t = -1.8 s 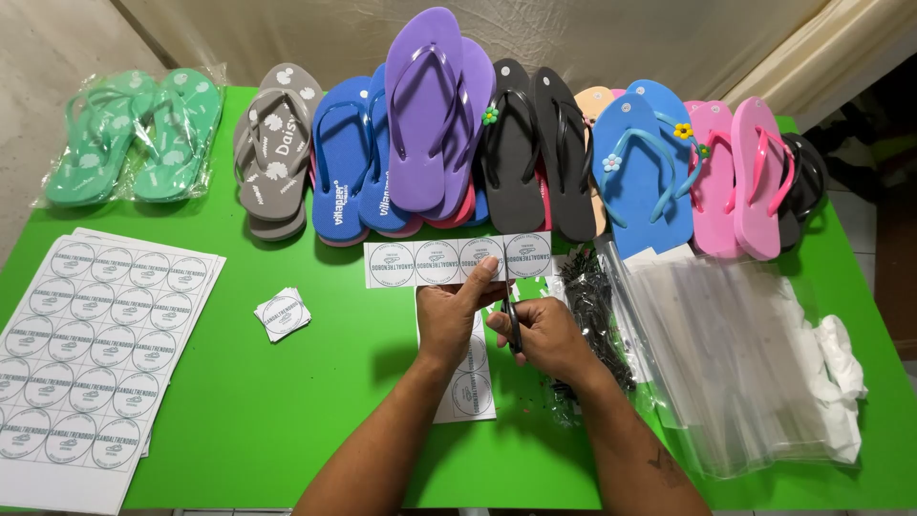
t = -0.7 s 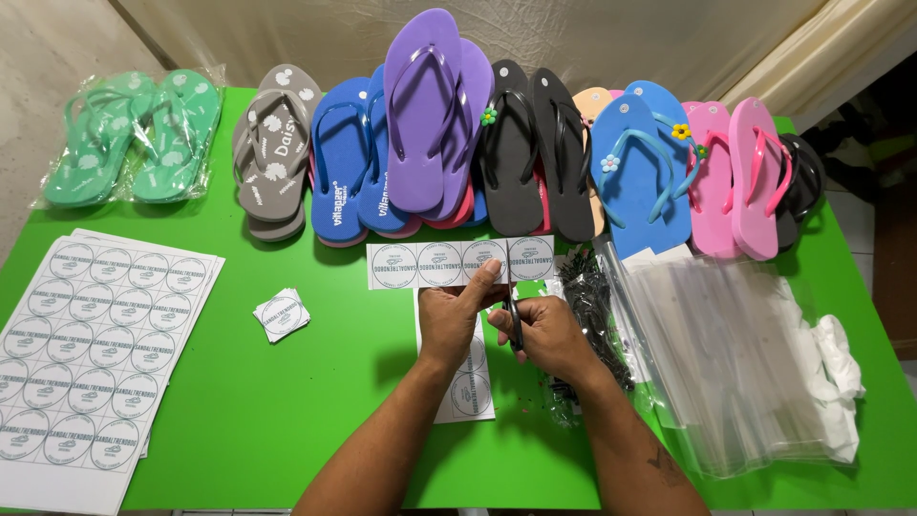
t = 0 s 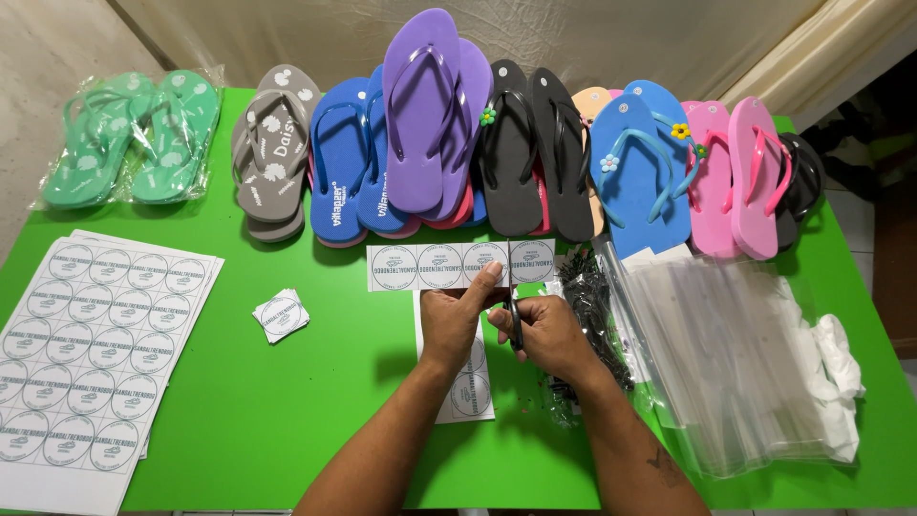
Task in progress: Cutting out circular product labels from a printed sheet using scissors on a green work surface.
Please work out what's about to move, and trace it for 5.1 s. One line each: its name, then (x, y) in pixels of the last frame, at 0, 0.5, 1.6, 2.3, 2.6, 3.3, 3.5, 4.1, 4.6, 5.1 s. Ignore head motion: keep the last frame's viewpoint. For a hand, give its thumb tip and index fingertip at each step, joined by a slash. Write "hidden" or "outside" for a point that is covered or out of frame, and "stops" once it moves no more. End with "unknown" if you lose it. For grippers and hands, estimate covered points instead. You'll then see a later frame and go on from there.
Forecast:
black-handled scissors: (513, 310) (510, 308) (587, 281) (597, 279) (594, 280) (586, 285) (588, 283) (575, 292) (588, 278) (585, 282)
strip of printed round labels: (461, 265) (463, 265) (451, 234) (530, 236) (531, 234) (519, 239) (520, 239) (465, 262) (479, 258) (472, 268)
single cut-out label: hidden hidden hidden (500, 292) (452, 281) (289, 310) stops
left hand: (499, 271)/(494, 273) (495, 280)/(491, 281) (488, 264)/(479, 257) (505, 281)/(498, 261) (451, 266)/(443, 245) (285, 297)/(277, 287) (273, 282)/(250, 268) (458, 252)/(446, 265) (484, 278)/(470, 291) (485, 280)/(485, 292)
right hand: (487, 309)/(499, 342) (484, 310)/(495, 343) (548, 281)/(543, 291) (547, 259)/(572, 257) (544, 260)/(568, 257) (535, 266)/(558, 262) (541, 263)/(562, 261) (518, 289)/(542, 267) (533, 271)/(563, 255) (528, 278)/(554, 254)

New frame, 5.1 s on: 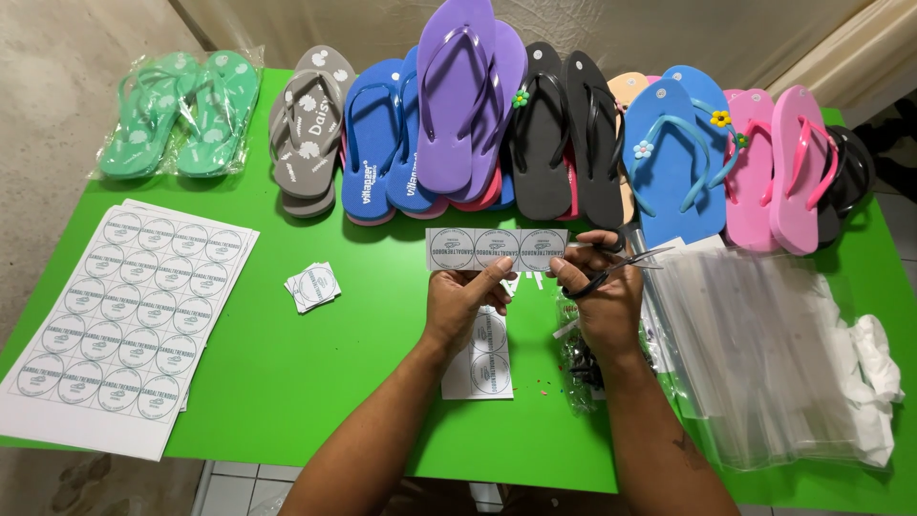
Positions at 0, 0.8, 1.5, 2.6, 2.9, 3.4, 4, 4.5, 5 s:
black-handled scissors: (610, 268) (547, 294) (523, 314) stops
strip of printed round labels: (497, 249) (451, 227) (493, 251) (495, 253) (495, 254) (495, 253) (491, 251) stops
left hand: (511, 261)/(509, 274) (468, 238)/(467, 245) (510, 262)/(506, 262) (517, 260)/(514, 270) (517, 261)/(514, 271) (515, 261)/(514, 268) (513, 263)/(511, 264) stops
right hand: (553, 261)/(581, 239) (506, 318)/(507, 282) (498, 324)/(505, 338) (496, 309)/(516, 351) stops

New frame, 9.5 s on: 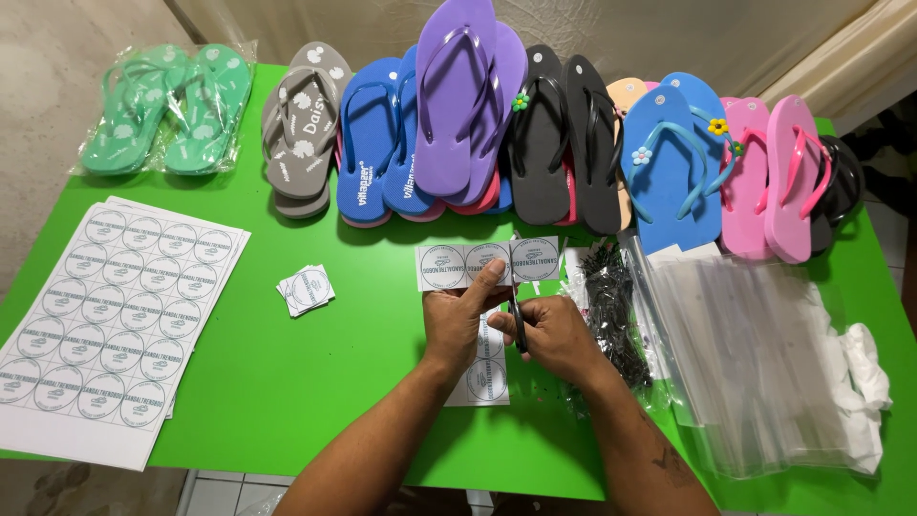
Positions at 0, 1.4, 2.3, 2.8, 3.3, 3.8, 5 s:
black-handled scissors: (516, 311) (515, 313) (511, 314) (508, 316) (503, 347) (583, 293) (597, 291)
strip of printed round labels: (487, 264) (486, 266) (485, 267) (483, 267) (422, 243) (515, 307) (538, 235)
left hand: (505, 268)/(497, 267) (518, 276)/(504, 265) (517, 276)/(505, 271) (515, 269)/(504, 281) (455, 238)/(453, 249) (523, 294)/(509, 284) (306, 277)/(284, 260)
right hand: (489, 315)/(509, 347) (488, 312)/(506, 343) (484, 312)/(506, 345) (480, 315)/(504, 348) (481, 367)/(508, 383) (525, 290)/(559, 267) (551, 265)/(585, 256)

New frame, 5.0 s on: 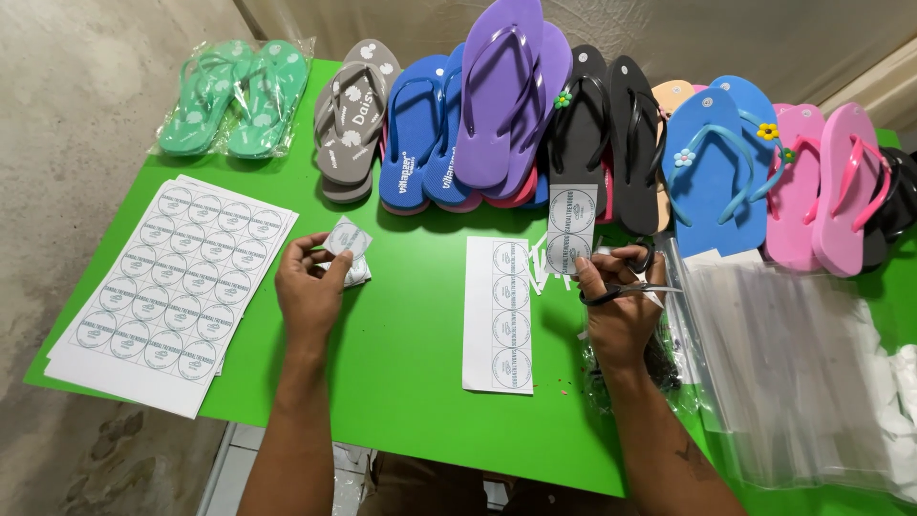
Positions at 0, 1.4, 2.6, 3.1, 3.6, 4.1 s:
black-handled scissors: (628, 288) (622, 280) (637, 279) (635, 279) (629, 278) (556, 331)
strip of printed round labels: (572, 229) (531, 287) (549, 241) (539, 243) (521, 235) (545, 269)
single cut-out label: (347, 239) (353, 265) stops
left hand: (348, 256)/(329, 239) (542, 275)/(536, 270) (560, 250)/(549, 259) (563, 255)/(551, 272) (551, 244)/(545, 259) (557, 298)/(562, 286)
right hand: (583, 259)/(617, 253) (562, 269)/(596, 252) (589, 258)/(619, 252) (585, 258)/(617, 250) (588, 256)/(600, 245) (526, 317)/(531, 334)

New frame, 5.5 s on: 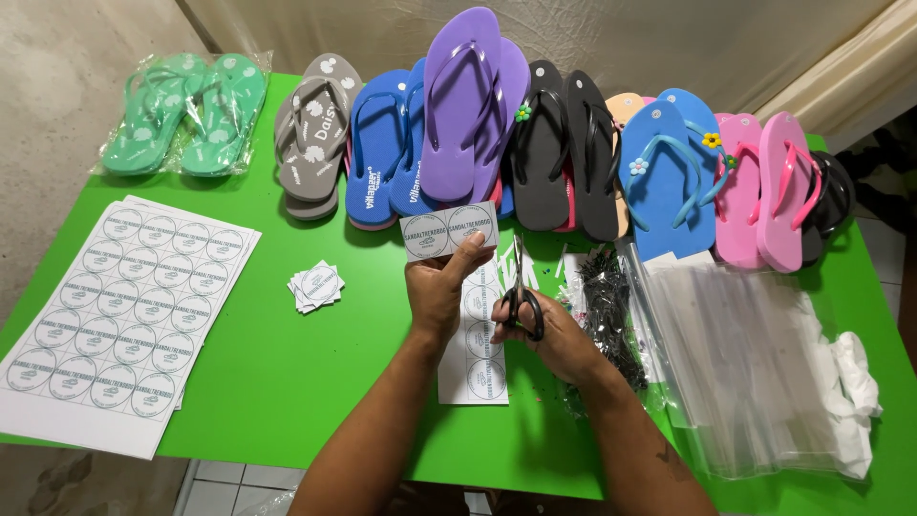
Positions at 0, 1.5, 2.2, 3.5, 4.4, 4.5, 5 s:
strip of printed round labels: (450, 231) (466, 239) (467, 239) (463, 238) (462, 237) (462, 236) (455, 242)
left hand: (486, 238)/(477, 232) (499, 250)/(491, 248) (501, 251)/(493, 247) (498, 248)/(489, 245) stops
right hand: (520, 301)/(497, 315) (512, 304)/(494, 322) (512, 304)/(495, 321) (504, 309)/(497, 325) (500, 308)/(495, 323) (499, 309)/(496, 324) (495, 316)/(496, 326)

